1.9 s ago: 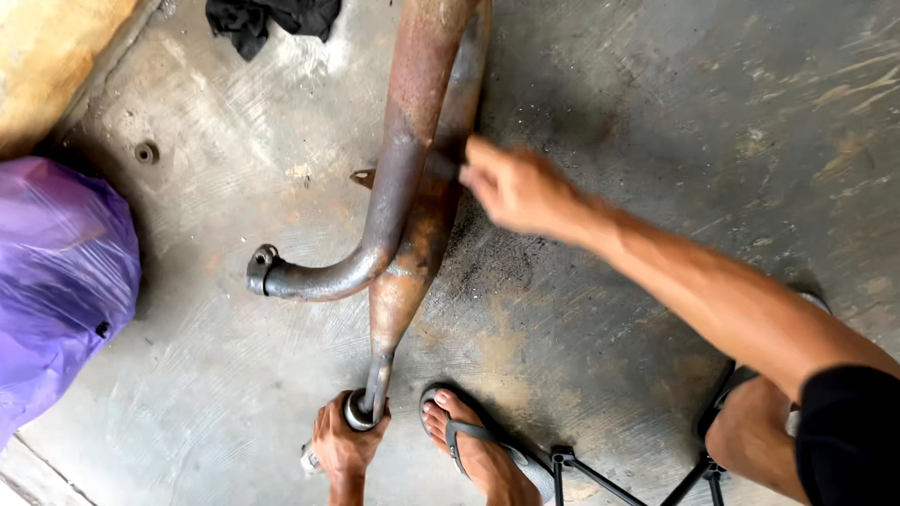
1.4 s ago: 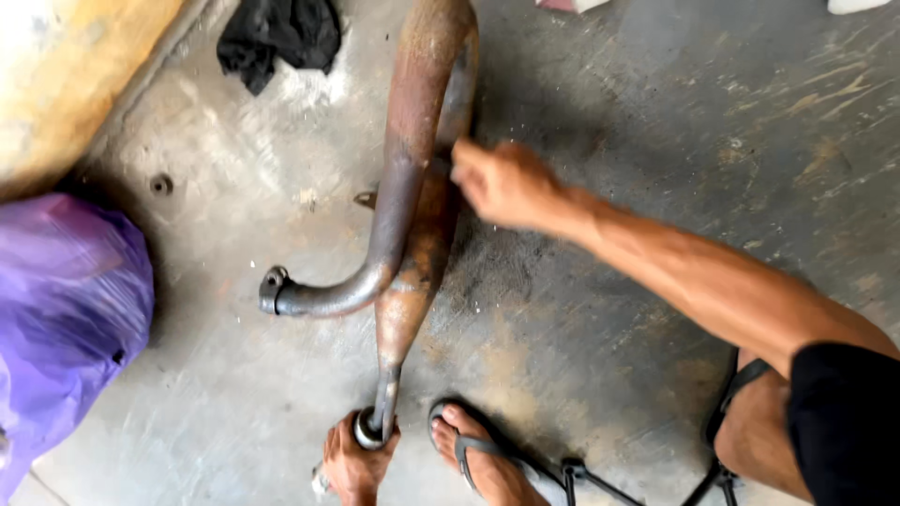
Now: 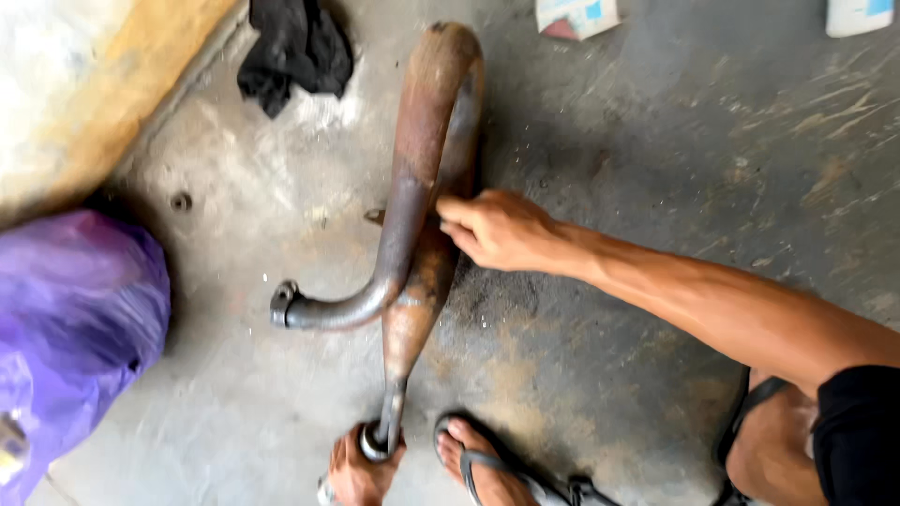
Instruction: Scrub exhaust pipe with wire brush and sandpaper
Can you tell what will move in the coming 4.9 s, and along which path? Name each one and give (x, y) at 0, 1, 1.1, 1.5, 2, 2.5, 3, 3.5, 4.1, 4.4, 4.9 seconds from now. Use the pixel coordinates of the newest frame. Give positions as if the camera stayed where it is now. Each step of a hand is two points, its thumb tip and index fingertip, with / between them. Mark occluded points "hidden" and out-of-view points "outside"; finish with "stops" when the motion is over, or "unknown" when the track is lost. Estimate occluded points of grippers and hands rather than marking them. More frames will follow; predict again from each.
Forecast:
black wire brush: (458, 221) (467, 230) (468, 197) (458, 198) (462, 211) (479, 178) (476, 170) (471, 182) (470, 176) (471, 178) (478, 184)
left hand: (397, 429)/(367, 423) (396, 436)/(367, 428) (395, 439)/(366, 429) (443, 332)/(365, 331) (421, 269)/(376, 251) (412, 271)/(377, 255) (417, 274)/(378, 266) (409, 264)/(376, 257) (413, 270)/(380, 262) (415, 270)/(382, 260) (411, 262)/(378, 254)
right hand: (457, 210)/(455, 212) (472, 231)/(489, 239) (470, 204)/(482, 212) (464, 189)/(472, 195) (471, 212)/(452, 199) (465, 181)/(451, 177) (461, 183)/(453, 177) (468, 184)/(455, 185) (468, 187)/(459, 184) (465, 179)/(459, 178) (478, 188)/(458, 181)

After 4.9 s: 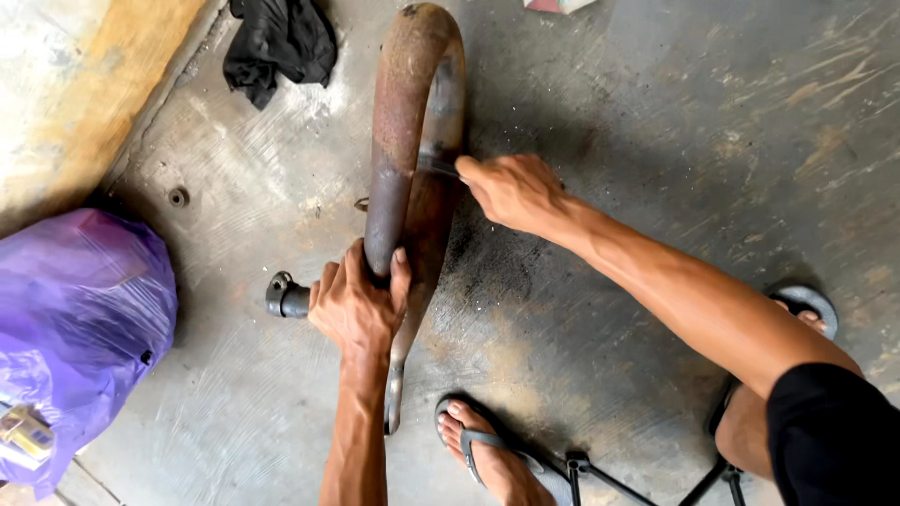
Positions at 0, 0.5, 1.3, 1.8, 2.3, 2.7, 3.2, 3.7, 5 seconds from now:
black wire brush: (464, 171) (460, 157) (461, 172) (453, 121) (462, 167) (473, 173) (475, 219) (566, 163) (570, 125)
right hand: (465, 176)/(444, 169) (431, 163)/(410, 155) (450, 140)/(456, 149) (447, 155)/(439, 148) (454, 165)/(439, 155) (465, 157)/(460, 147) (460, 204)/(470, 211) (534, 168)/(542, 169) (433, 241)/(437, 237)

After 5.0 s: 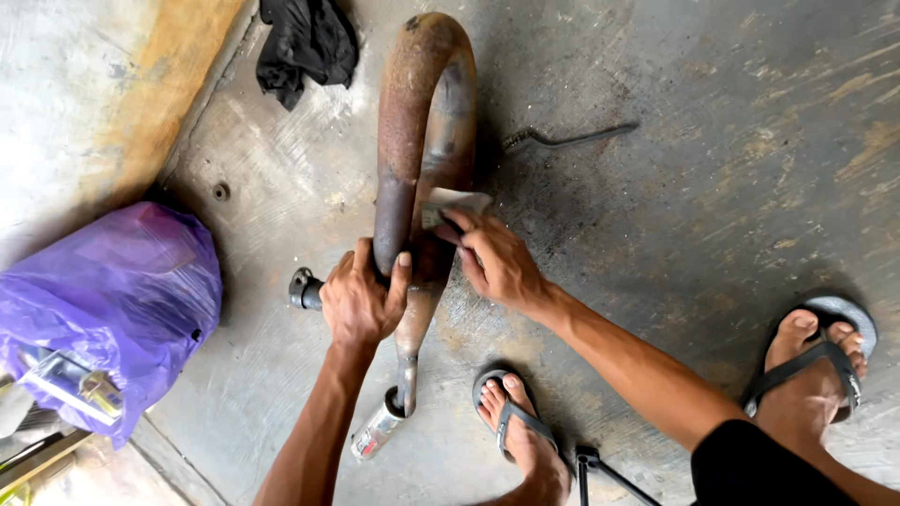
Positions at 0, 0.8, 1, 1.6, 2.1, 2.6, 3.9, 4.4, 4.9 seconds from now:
piece of sandpaper: (454, 209) (446, 230) (449, 174) (445, 185) (440, 165) (458, 170) (454, 170) (442, 153) (447, 146)
right hand: (446, 246)/(451, 242) (450, 256)/(456, 253) (450, 218)/(454, 212) (426, 215)/(419, 206) (433, 226)/(430, 242) (460, 248)/(451, 245) (449, 212)/(446, 211) (432, 186)/(430, 190) (438, 180)/(439, 183)

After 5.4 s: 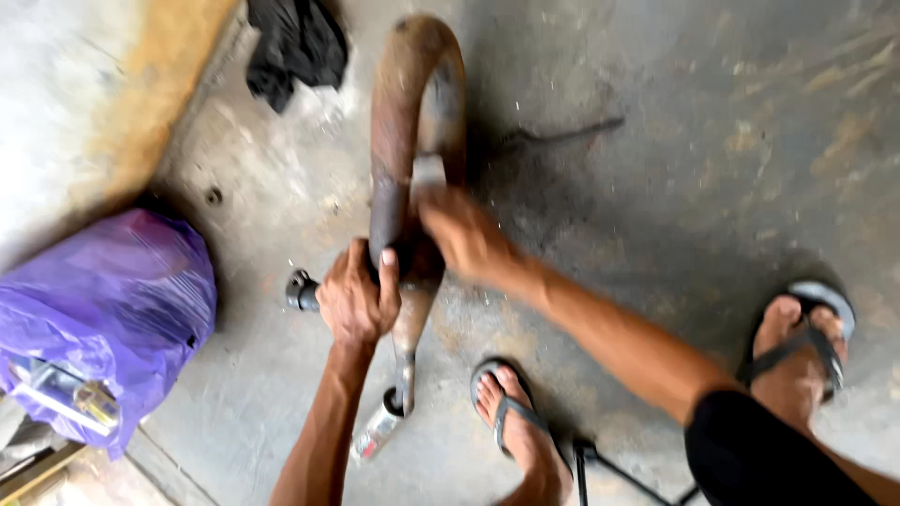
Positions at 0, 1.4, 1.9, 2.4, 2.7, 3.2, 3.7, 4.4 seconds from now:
piece of sandpaper: (427, 174) (463, 228) (441, 201) (417, 162) (412, 197) (440, 215) (442, 211) (439, 264)
left hand: (392, 254)/(373, 252) (381, 238)/(366, 242) (379, 241)/(365, 246) (384, 251)/(371, 253) (387, 242)/(369, 240) (375, 244)/(359, 217) (381, 257)/(368, 232) (379, 241)/(370, 219)
right hand: (425, 213)/(416, 209) (450, 243)/(439, 243) (432, 230)/(428, 192) (403, 199)/(408, 205) (415, 223)/(428, 234) (437, 259)/(417, 238) (431, 280)/(427, 255) (436, 278)/(447, 240)

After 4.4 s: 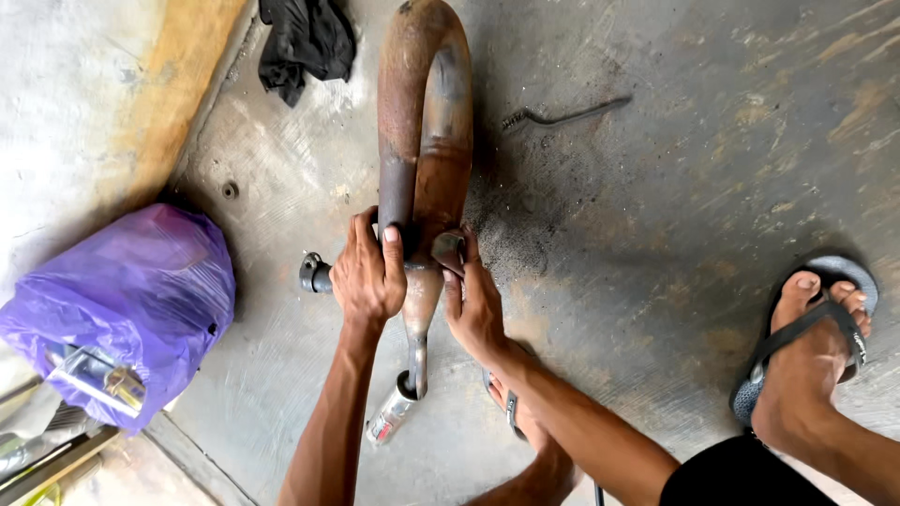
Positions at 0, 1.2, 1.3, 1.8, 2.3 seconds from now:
rusty exhaust pipe: (423, 198) (424, 216) (420, 210) (414, 221) (406, 229)
piece of sandpaper: (449, 249) (460, 273) (459, 255) (433, 156) (387, 152)
left hand: (390, 226)/(381, 206) (387, 233)/(373, 207) (375, 232)/(374, 214) (338, 240)/(351, 211) (315, 242)/(328, 212)
right hand: (446, 263)/(457, 225) (448, 276)/(443, 244) (435, 282)/(420, 258) (433, 218)/(410, 198) (395, 187)/(375, 162)

